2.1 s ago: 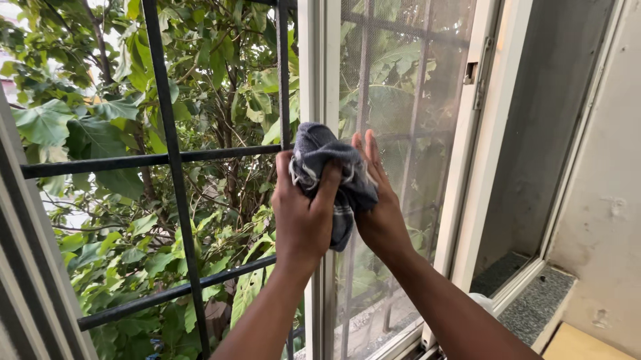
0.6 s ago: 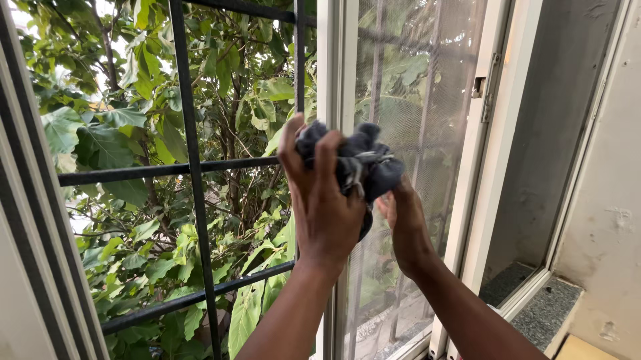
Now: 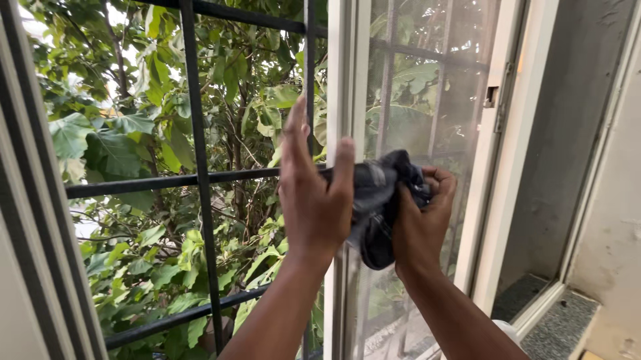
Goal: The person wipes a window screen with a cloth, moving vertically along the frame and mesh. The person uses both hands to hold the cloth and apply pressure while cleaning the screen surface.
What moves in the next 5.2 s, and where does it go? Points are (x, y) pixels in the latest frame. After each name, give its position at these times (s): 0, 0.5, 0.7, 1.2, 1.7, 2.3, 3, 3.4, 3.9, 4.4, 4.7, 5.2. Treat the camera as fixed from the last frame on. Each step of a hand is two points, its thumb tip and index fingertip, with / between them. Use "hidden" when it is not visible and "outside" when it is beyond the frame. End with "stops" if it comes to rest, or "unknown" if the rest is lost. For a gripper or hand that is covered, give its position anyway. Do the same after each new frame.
dark blue-grey cloth: (386, 205) (362, 210) (369, 175) (379, 179) (393, 191) (430, 189) (346, 170) (336, 170) (325, 163) (330, 150) (366, 163) (385, 173)
left hand: (343, 148)/(298, 110) (352, 140)/(332, 150) (354, 142)/(332, 149) (364, 158)/(357, 160) (361, 164)/(358, 172) (363, 163)/(360, 167) (352, 163)/(324, 134) (308, 162)/(307, 138) (325, 138)/(313, 126) (359, 140)/(352, 148) (375, 168)/(351, 139) (373, 212)/(365, 135)
right hand: (401, 179)/(416, 166) (352, 206)/(373, 169) (354, 181)/(383, 140) (369, 179)/(406, 144) (382, 186)/(411, 154) (426, 183)/(444, 163) (336, 181)/(399, 132) (329, 206)/(368, 145) (373, 169)/(384, 121) (346, 186)/(378, 129) (381, 167)/(383, 129) (385, 176)/(415, 146)

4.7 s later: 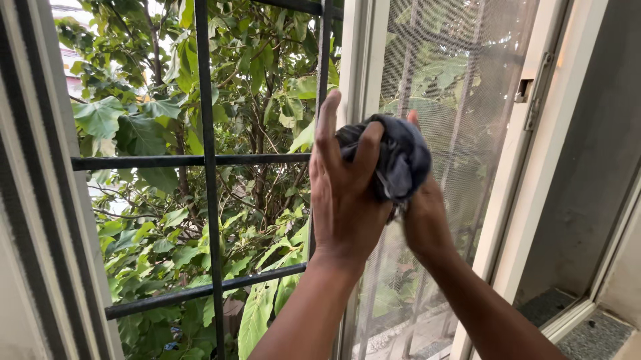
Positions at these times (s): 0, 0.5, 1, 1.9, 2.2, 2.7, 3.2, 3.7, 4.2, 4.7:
dark blue-grey cloth: (391, 157) (411, 169) (392, 157) (445, 165) (419, 179) (396, 194) (410, 198) (428, 204) (427, 210) (438, 220)
left hand: (400, 163)/(377, 131) (395, 209)/(391, 128) (382, 159)/(378, 97) (388, 151)/(382, 103) (390, 149)/(384, 97) (383, 157)/(385, 101) (383, 161)/(382, 101) (392, 164)/(377, 115) (385, 168)/(372, 118) (390, 191)/(359, 137)
right hand: (407, 163)/(411, 123) (411, 172)/(445, 142) (389, 173)/(412, 136) (439, 176)/(473, 155) (409, 196)/(437, 159) (394, 219)/(416, 179) (408, 213)/(435, 178) (425, 212)/(447, 183) (426, 218)/(444, 190) (438, 227)/(456, 201)

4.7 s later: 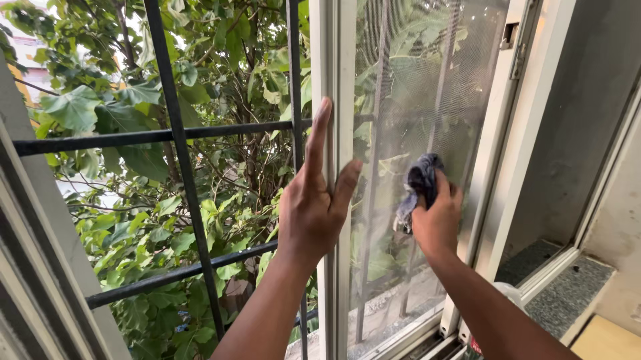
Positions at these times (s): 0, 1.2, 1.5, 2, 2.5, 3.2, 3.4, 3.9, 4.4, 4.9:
dark blue-grey cloth: (420, 188) (411, 215) (375, 220) (412, 218) (411, 215) (370, 191) (346, 166) (292, 166) (289, 179) (295, 160)
left hand: (357, 164)/(317, 107) (349, 173)/(312, 123) (347, 175)/(292, 128) (353, 174)/(326, 176) (355, 174)/(329, 172) (344, 177)/(314, 182) (314, 172)/(322, 165) (261, 148)/(235, 139) (295, 166)/(280, 162) (310, 151)/(270, 139)
right hand: (419, 195)/(437, 167) (408, 223)/(424, 194) (378, 231)/(388, 202) (410, 234)/(425, 207) (413, 223)/(426, 198) (376, 182)/(388, 168) (344, 184)/(386, 155) (296, 238)/(314, 169) (327, 239)/(336, 178) (344, 263)/(333, 196)

